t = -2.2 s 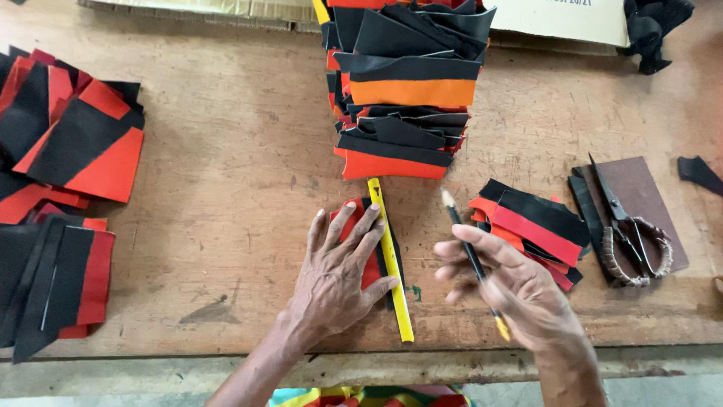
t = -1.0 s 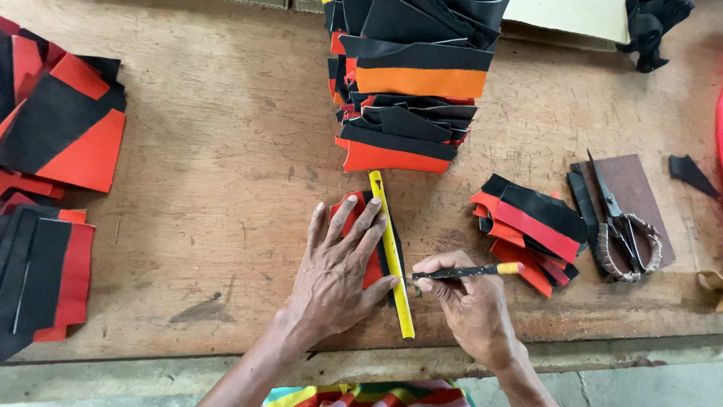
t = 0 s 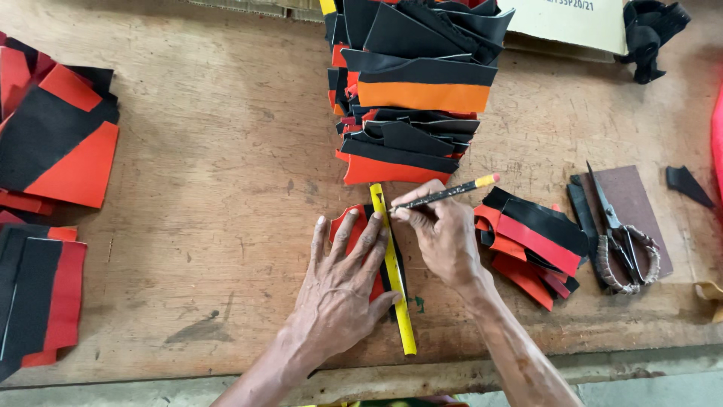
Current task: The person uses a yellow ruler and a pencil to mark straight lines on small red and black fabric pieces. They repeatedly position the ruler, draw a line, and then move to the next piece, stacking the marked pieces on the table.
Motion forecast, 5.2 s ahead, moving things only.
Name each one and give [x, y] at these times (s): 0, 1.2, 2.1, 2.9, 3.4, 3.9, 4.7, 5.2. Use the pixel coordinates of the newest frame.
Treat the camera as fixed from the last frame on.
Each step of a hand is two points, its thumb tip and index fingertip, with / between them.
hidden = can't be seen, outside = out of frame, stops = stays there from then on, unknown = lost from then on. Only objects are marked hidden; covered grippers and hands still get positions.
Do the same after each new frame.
yellow ruler: [393, 269] [394, 267] [393, 271] [435, 283] [437, 289] [451, 282] [435, 282] [396, 284]
black pencil with eraser: [445, 193] [474, 295] [476, 208] [426, 320] [416, 332] [481, 331] [509, 328] [428, 339]
jagged red and black fabric piece: [366, 258] [367, 259] [367, 259] [382, 282] [387, 314] [406, 283] [405, 282] [401, 280]
left hand: [399, 299]/[382, 233] [395, 297]/[383, 233] [400, 298]/[383, 231] [365, 265]/[344, 244] [372, 291]/[360, 253] [374, 242]/[368, 233] [359, 274]/[367, 260] [401, 302]/[399, 252]
right hand: [399, 206]/[406, 203] [421, 300]/[427, 292] [429, 215]/[429, 215] [393, 357]/[444, 327] [392, 366]/[435, 330] [445, 355]/[480, 335] [455, 360]/[486, 359] [400, 378]/[419, 338]

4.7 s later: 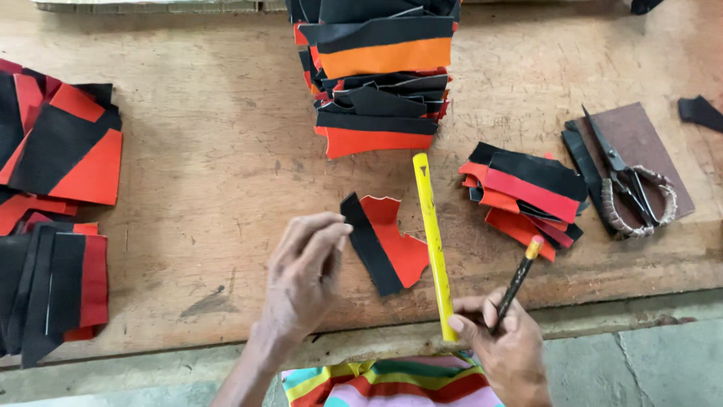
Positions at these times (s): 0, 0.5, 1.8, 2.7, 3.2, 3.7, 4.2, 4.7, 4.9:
yellow ruler: [435, 248] [391, 251] [393, 245] stops
black pencil with eraser: [514, 287] [433, 304] [430, 344] [433, 340] [435, 341] [438, 341] [440, 334] [462, 185] [444, 179]
left hand: [341, 238]/[345, 224] [391, 264]/[384, 216] [337, 221]/[367, 211] [386, 252]/[387, 216] [376, 251]/[390, 221] [378, 253]/[390, 220] [398, 275]/[386, 217] [400, 274]/[381, 211] [400, 275]/[380, 211]
right hand: [459, 322]/[491, 320] [406, 342]/[423, 303] [415, 329]/[439, 336] [415, 328]/[441, 330] [416, 331]/[437, 328] [419, 329]/[440, 327] [421, 329]/[440, 329] [414, 195]/[414, 188] [403, 192]/[403, 185]

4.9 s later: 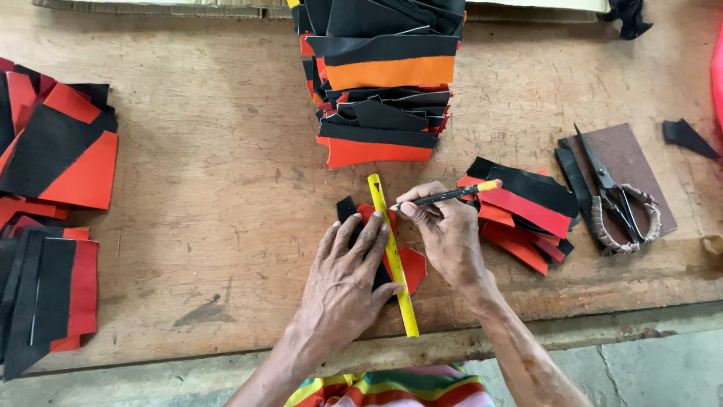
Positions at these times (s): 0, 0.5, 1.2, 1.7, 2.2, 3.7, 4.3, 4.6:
yellow ruler: [393, 256] [393, 255] [391, 253] [391, 252] [392, 250] [458, 232] [465, 233] [467, 232]
black pencil with eraser: [446, 196] [427, 189] [465, 251] [469, 279] [455, 266] [471, 271] [488, 268] [489, 269]
left hand: [400, 289]/[382, 225] [399, 289]/[382, 227] [397, 289]/[382, 229] [398, 285]/[382, 224] [400, 285]/[383, 224] [348, 211]/[346, 202] [383, 194]/[389, 188] [338, 183]/[343, 170]
right hand: [405, 207]/[405, 200] [394, 200]/[399, 198] [417, 262]/[420, 258] [422, 288]/[424, 282] [411, 271]/[415, 265] [470, 299]/[487, 282] [495, 285]/[499, 275] [495, 287]/[500, 277]

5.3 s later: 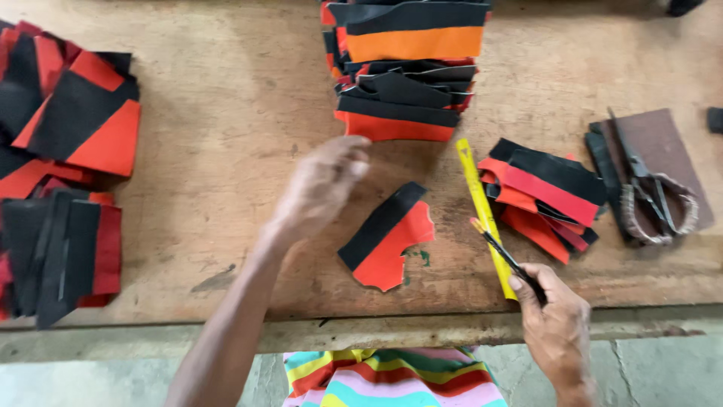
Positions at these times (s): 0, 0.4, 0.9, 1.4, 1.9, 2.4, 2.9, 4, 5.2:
yellow ruler: [487, 219] [485, 222] [494, 218] [511, 219] [434, 240] [434, 232] [427, 238] [435, 244] [440, 239]
black pencil with eraser: [508, 259] [505, 259] [513, 265] [531, 270] [448, 284] [427, 320] [444, 299] [437, 307] [554, 227]
jagged red and black fabric piece: [389, 239] [389, 239] [399, 242] [411, 231] stops
left hand: [363, 166]/[367, 145] [248, 211]/[249, 185] [380, 259]/[356, 237] [430, 251]/[426, 211] [416, 260]/[427, 207] [429, 254]/[432, 214] [425, 254]/[429, 216] [427, 253]/[427, 208] [440, 259]/[431, 206]
right hand: [513, 277]/[521, 269] [511, 278]/[518, 270] [515, 282]/[520, 276] [524, 290]/[519, 284] [455, 302]/[460, 297] [442, 328]/[445, 286] [439, 320]/[462, 274] [435, 331]/[454, 288] [493, 220]/[483, 210]

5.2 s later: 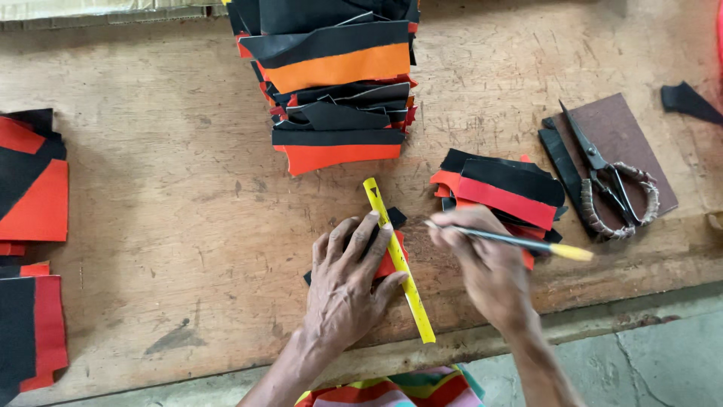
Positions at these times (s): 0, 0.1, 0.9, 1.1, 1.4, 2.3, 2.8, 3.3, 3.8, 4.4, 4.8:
yellow ruler: [399, 260] [398, 262] [393, 261] [393, 260] [390, 261] [450, 252] [446, 254] [432, 254] [429, 266] [411, 262] [425, 258]
black pencil with eraser: [508, 239] [482, 226] [431, 195] [449, 226] [458, 258] [481, 276] [478, 280] [470, 294] [465, 308] [449, 327] [462, 323]
jagged red and black fabric piece: [369, 256] [368, 256] [361, 257] [362, 256] [360, 258] [365, 263] [370, 295] [381, 291] [518, 223] [499, 231] [512, 190]
left hand: [401, 280]/[386, 227] [401, 279]/[385, 227] [396, 278]/[378, 228] [395, 277]/[379, 228] [394, 278]/[378, 229] [373, 258]/[354, 239] [341, 244]/[325, 235] [368, 291]/[356, 240] [499, 191]/[542, 178] [485, 251]/[544, 189] [522, 213]/[550, 122]
right hand: [447, 236]/[438, 226] [426, 226]/[421, 215] [394, 212]/[398, 207] [407, 243]/[412, 237] [412, 265]/[416, 258] [474, 288]/[480, 286] [474, 293]/[486, 301] [470, 297]/[478, 298] [465, 301]/[470, 299] [455, 298]/[467, 298] [468, 302]/[469, 299]

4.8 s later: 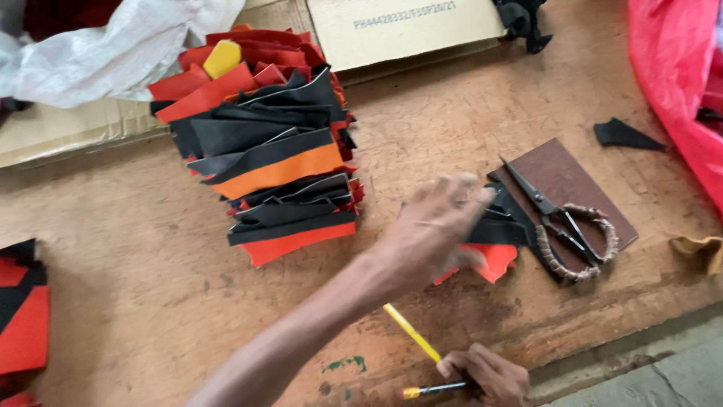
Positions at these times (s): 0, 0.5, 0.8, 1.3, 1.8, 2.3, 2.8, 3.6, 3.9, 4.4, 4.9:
yellow ruler: [401, 320] [410, 297] [412, 295] [443, 296] [434, 306] [367, 322] stops
black pencil with eraser: [445, 387] [458, 362] [462, 359] [484, 333] [476, 331] [407, 342] [400, 394] [392, 406] [393, 406] [397, 405] [400, 405]
tapered red and black fabric strip: [294, 236] [305, 245] [325, 296] [344, 326] stops
left hand: [480, 269]/[485, 182] [299, 243]/[303, 235] [322, 291]/[306, 257] [288, 337]/[269, 306] [314, 332]/[292, 299] [282, 315]/[278, 291] [329, 330]/[315, 292] [351, 335]/[338, 283] stops
right hand: [449, 362]/[450, 360] [453, 348]/[459, 346] [453, 348]/[460, 345] [465, 337]/[465, 340] [457, 348]/[454, 357] [394, 377]/[408, 343] [400, 404]/[400, 357] outside/[397, 362] outside/[397, 362] outside/[399, 364] outside/[400, 364]

